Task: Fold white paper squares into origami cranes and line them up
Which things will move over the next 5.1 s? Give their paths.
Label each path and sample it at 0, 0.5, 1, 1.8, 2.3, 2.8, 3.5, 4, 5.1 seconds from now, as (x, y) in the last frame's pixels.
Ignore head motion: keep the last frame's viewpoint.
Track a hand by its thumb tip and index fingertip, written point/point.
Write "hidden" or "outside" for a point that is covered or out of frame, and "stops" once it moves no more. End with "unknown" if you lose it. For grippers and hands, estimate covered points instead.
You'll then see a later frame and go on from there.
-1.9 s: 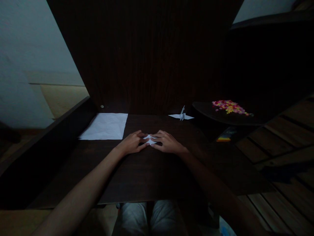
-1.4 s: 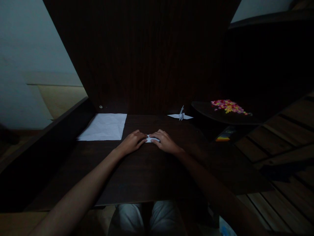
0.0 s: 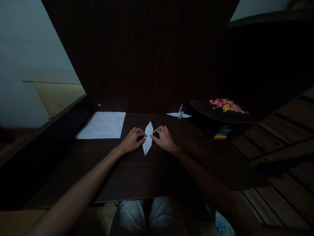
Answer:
left hand: (145, 139)/(147, 138) (146, 140)/(148, 138) (145, 138)/(147, 138) (145, 137)/(144, 127) (142, 137)/(147, 137) (145, 137)/(144, 132) (145, 133)/(145, 135) stops
right hand: (150, 136)/(152, 134) (151, 136)/(150, 135) (151, 136)/(152, 125) (150, 136)/(149, 133) (152, 136)/(148, 136) (149, 137)/(149, 133) (150, 134)/(148, 134) (150, 136)/(149, 134) (148, 139)/(147, 139)

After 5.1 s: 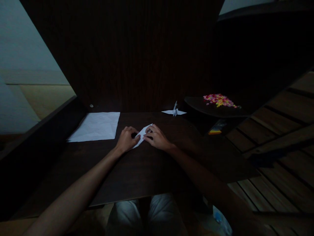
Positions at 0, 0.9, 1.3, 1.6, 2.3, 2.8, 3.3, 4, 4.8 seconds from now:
left hand: (140, 135)/(140, 135) (142, 139)/(144, 136) (143, 141)/(144, 140) (142, 140)/(145, 135) (141, 132)/(141, 128) (142, 134)/(144, 134) (142, 135)/(144, 134) (141, 135)/(144, 134) (143, 133)/(140, 128)
right hand: (143, 138)/(143, 138) (143, 138)/(142, 137) (145, 138)/(143, 135) (145, 137)/(142, 133) (145, 133)/(143, 124) (143, 137)/(141, 134) (143, 137)/(141, 137) (145, 137)/(141, 136) (144, 132)/(147, 125)

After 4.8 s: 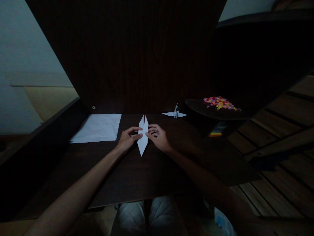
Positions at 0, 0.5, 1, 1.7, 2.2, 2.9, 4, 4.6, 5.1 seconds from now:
left hand: (144, 135)/(142, 129) (144, 134)/(142, 132) (145, 133)/(138, 133) (140, 140)/(144, 134) (140, 141)/(145, 136) (141, 143)/(144, 137) (142, 136)/(141, 138) (141, 136)/(143, 132) (141, 136)/(142, 131)
right hand: (146, 134)/(148, 127) (146, 135)/(150, 127) (146, 135)/(150, 126) (149, 138)/(146, 135) (150, 138)/(145, 138) (149, 141)/(145, 137) (147, 137)/(146, 128) (146, 136)/(145, 134) (146, 137)/(144, 133)

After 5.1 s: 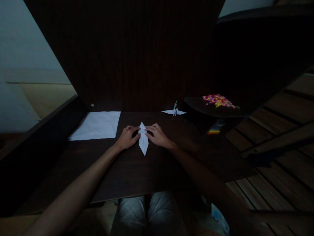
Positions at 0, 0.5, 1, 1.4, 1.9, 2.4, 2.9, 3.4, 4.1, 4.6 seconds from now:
left hand: (140, 134)/(141, 129) (140, 133)/(142, 131) (140, 133)/(141, 130) (140, 133)/(141, 131) (140, 134)/(141, 132) (140, 134)/(141, 131) (140, 134)/(139, 128) (142, 136)/(144, 135) (145, 139)/(145, 136) (143, 135)/(145, 135)

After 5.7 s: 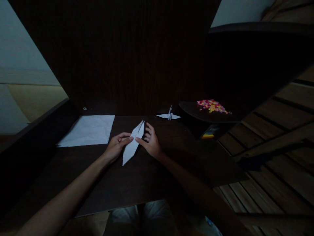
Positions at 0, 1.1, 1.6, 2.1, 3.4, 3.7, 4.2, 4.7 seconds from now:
partly folded white origami paper: (133, 142) (136, 141) (137, 140) (136, 134) (138, 135) (137, 136) (137, 138) (139, 141)
left hand: (134, 138)/(133, 136) (134, 139)/(130, 134) (135, 142)/(135, 135) (137, 143)/(135, 136) (139, 141)/(138, 140) (138, 140)/(138, 135) (137, 139)/(139, 137) (139, 144)/(139, 142)
right hand: (136, 140)/(146, 124) (140, 139)/(139, 137) (141, 142)/(141, 136) (140, 143)/(140, 138) (139, 137)/(141, 133) (139, 138)/(138, 138) (139, 137)/(140, 138) (140, 136)/(142, 139)

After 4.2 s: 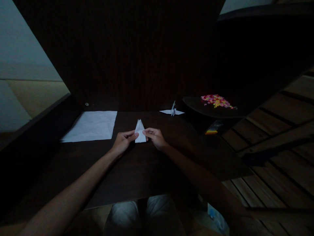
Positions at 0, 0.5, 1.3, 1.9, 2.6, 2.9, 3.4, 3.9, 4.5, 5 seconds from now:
partly folded white origami paper: (140, 133) (143, 136) (145, 144) (139, 133) (139, 133) (137, 132) stops
left hand: (141, 134)/(142, 132) (143, 139)/(143, 137) (147, 146)/(145, 145) (143, 138)/(140, 136) (142, 137)/(139, 136) (141, 136)/(138, 135) (141, 136)/(139, 132) (143, 138)/(140, 135) (143, 137)/(140, 136) (140, 135)/(137, 137)
right hand: (143, 132)/(143, 134) (144, 131)/(145, 134) (143, 131)/(146, 137) (140, 135)/(143, 137) (140, 135)/(143, 137) (139, 138)/(143, 138) (139, 137)/(144, 136) (142, 133)/(143, 137) stops

